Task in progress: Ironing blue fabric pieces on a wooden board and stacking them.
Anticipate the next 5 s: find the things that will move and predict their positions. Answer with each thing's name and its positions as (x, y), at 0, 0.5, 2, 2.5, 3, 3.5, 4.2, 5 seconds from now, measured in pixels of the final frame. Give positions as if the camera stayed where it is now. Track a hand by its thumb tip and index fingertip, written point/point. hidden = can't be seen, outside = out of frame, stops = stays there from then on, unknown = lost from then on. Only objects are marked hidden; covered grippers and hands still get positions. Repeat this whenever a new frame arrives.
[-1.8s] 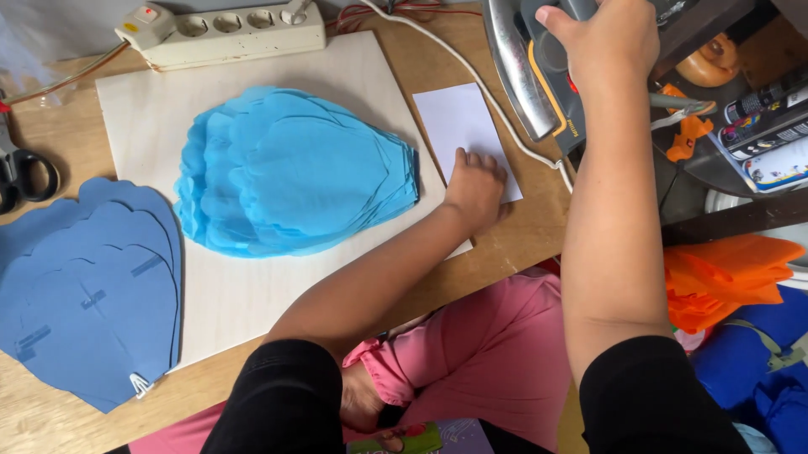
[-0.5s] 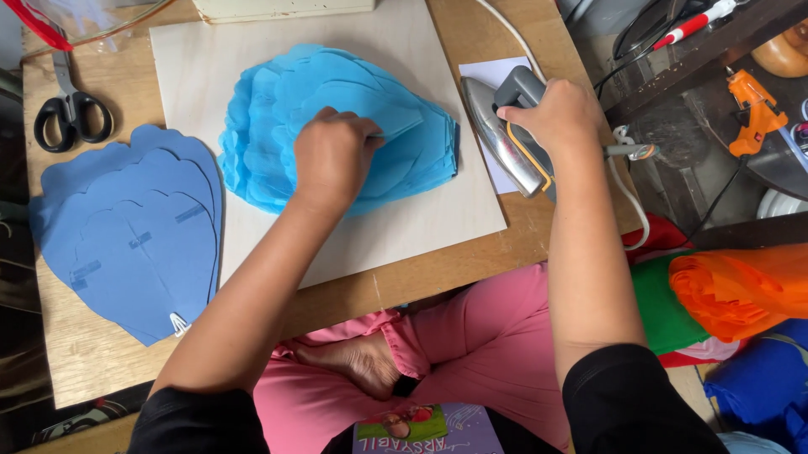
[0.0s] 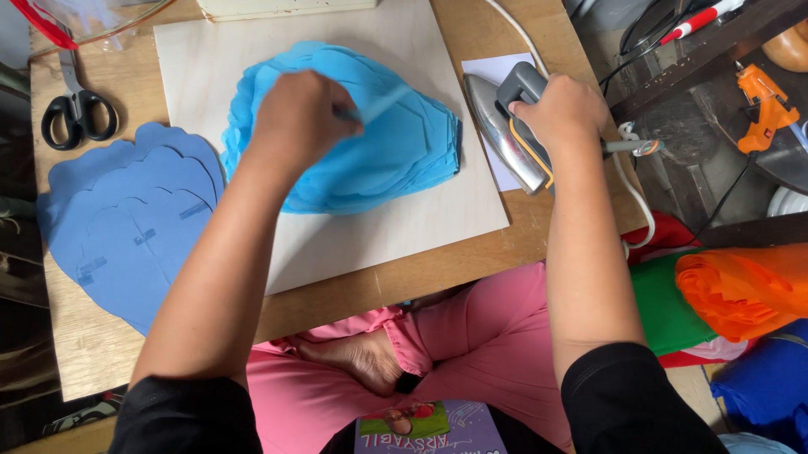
grey clothes iron: (515, 124) (522, 119) (517, 115) (518, 116) (521, 85) (444, 134) (531, 131) (422, 130)
light blue fabric petal: (369, 111) (362, 134) stops
left hand: (350, 132)/(349, 109) (303, 154)/(343, 153) (386, 149)/(373, 104) (404, 149)/(377, 102) (383, 148)/(340, 94) (383, 157)/(337, 99) (403, 176)/(387, 110) (370, 213)/(373, 186)
right hand: (517, 105)/(550, 106) (518, 84)/(546, 97) (518, 98)/(553, 92) (519, 117)/(550, 107) (530, 40)/(561, 55) (433, 104)/(469, 104) (534, 104)/(570, 119) (414, 112)/(446, 108)

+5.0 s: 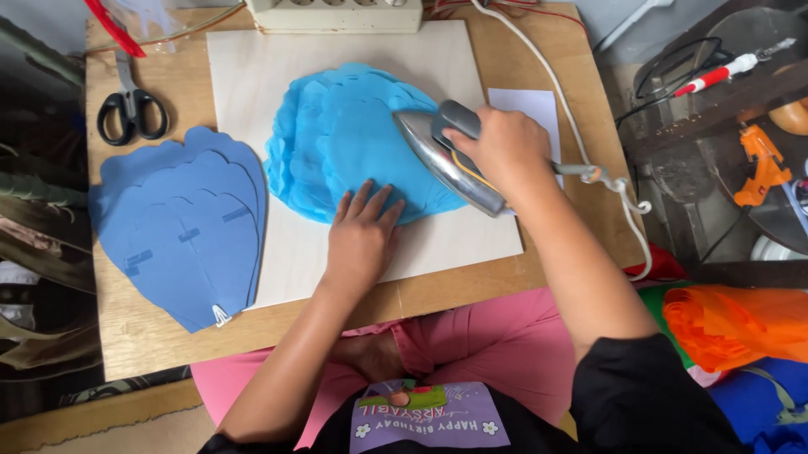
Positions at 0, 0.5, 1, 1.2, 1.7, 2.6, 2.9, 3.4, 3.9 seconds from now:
grey clothes iron: (456, 154) (455, 151) (501, 133) (546, 152) (545, 164) (471, 169) (455, 154) (459, 161) (509, 162)
left hand: (396, 229)/(402, 203) (391, 229)/(404, 203) (393, 233)/(400, 202) (415, 212)/(413, 177) (446, 167)/(421, 119) (402, 172)/(373, 109) stops
right hand: (452, 137)/(481, 135) (451, 126)/(481, 129) (500, 99)/(525, 113) (543, 131)/(579, 137) (546, 163)/(579, 153) (468, 140)/(498, 145) (450, 122)/(479, 129) (453, 132)/(484, 137) (511, 124)/(537, 140)

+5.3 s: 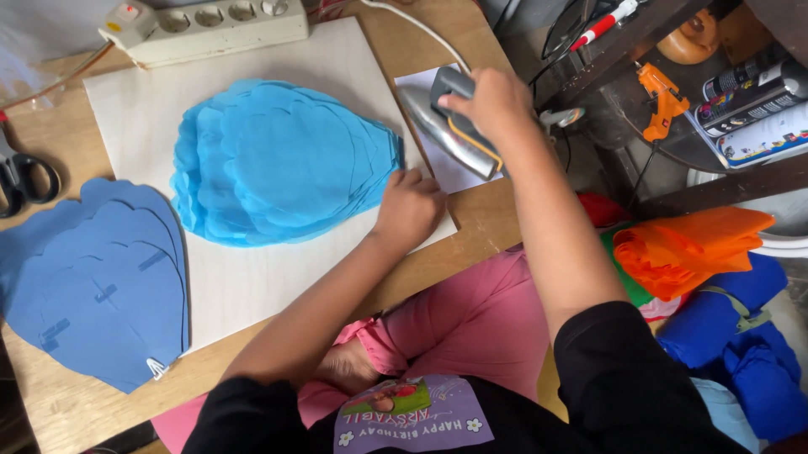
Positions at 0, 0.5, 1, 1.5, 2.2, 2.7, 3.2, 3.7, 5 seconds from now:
grey clothes iron: (451, 122) (455, 128) (457, 128) (456, 127) (458, 124) (458, 125) (457, 124) (457, 123) (342, 143)
left hand: (438, 202)/(437, 201) (356, 204)/(359, 195) (313, 240)/(313, 229) (255, 155)/(256, 140) (237, 160)/(239, 140) (237, 161)/(239, 143) (239, 161)/(240, 143) (239, 161)/(240, 143) (296, 198)/(244, 132)
right hand: (443, 104)/(471, 97) (442, 99)/(479, 108) (452, 124)/(482, 114) (452, 127)/(480, 106) (459, 128)/(484, 111) (459, 126)/(490, 114) (455, 126)/(488, 111) (448, 116)/(479, 97) (324, 111)/(362, 112)

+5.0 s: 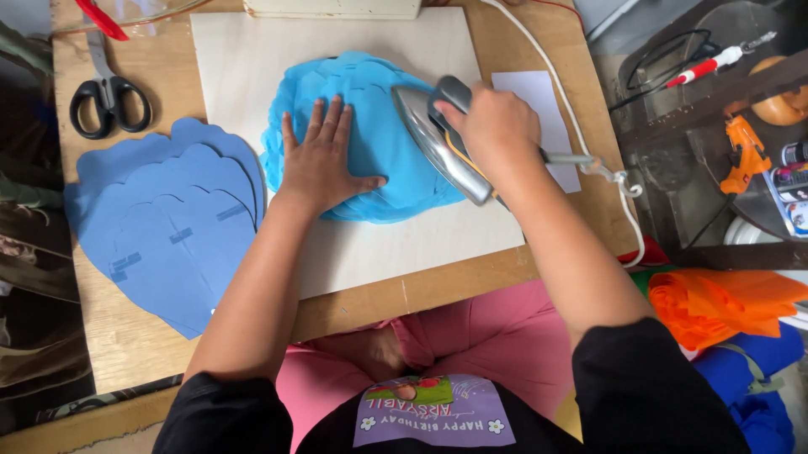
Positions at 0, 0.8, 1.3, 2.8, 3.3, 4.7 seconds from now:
grey clothes iron: (449, 139) (446, 120) (389, 145) (408, 142) (438, 154) (540, 138)
left hand: (383, 183)/(346, 107) (377, 168)/(351, 111) (339, 10)/(347, 19) (368, 200)/(364, 172) (368, 200)/(359, 170) (381, 210)/(366, 181)
right hand: (442, 104)/(476, 113) (442, 85)/(475, 90) (381, 114)/(422, 108) (397, 119)/(432, 113) (429, 136)/(465, 136) (532, 136)/(561, 123)

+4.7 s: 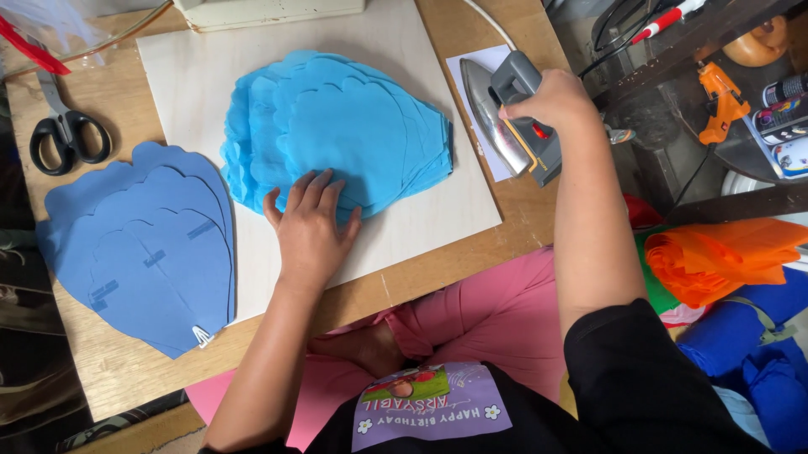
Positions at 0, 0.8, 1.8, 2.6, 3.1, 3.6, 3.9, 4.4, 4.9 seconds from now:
light blue fabric petal: (347, 139) (347, 139) (355, 157) (340, 129) (342, 132) (337, 130) (345, 124) (96, 55) (116, 286)
left hand: (356, 212)/(336, 185) (356, 213)/(338, 185) (343, 164)/(337, 159) (370, 196)/(351, 157) (360, 169)/(356, 165) (366, 171)/(355, 165) (354, 143)/(344, 152) (3, 50)/outside (183, 337)/(180, 299)
right hand: (504, 115)/(533, 97) (507, 115)/(539, 102) (491, 110)/(530, 63) (402, 162)/(379, 134) (399, 167)/(394, 148) (387, 164)/(383, 158) (384, 154)/(389, 142) (353, 191)/(335, 161) (355, 184)/(336, 157)

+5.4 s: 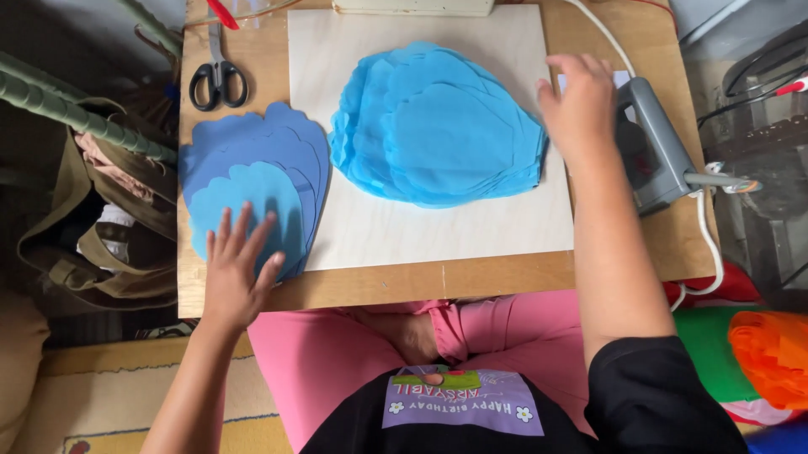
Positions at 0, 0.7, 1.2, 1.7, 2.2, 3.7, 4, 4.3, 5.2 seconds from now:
grey clothes iron: (644, 146) (632, 137) (470, 151) (466, 161) (482, 190) (498, 123) (544, 117) (613, 129) (619, 137)
left hand: (286, 257)/(275, 218) (351, 207)/(331, 166) (360, 101)/(374, 85) (380, 104)/(417, 107) (378, 106)/(409, 100) (418, 205)/(417, 179) (423, 207)/(416, 188) (440, 197)/(430, 178) (447, 133)/(462, 106)
right hand: (541, 88)/(543, 65) (640, 110)/(671, 116) (454, 145)/(494, 124) (457, 168)/(497, 149) (475, 203)/(514, 181) (493, 120)/(539, 112) (533, 97)/(573, 96) (611, 95)/(650, 112) (594, 127)/(649, 90)

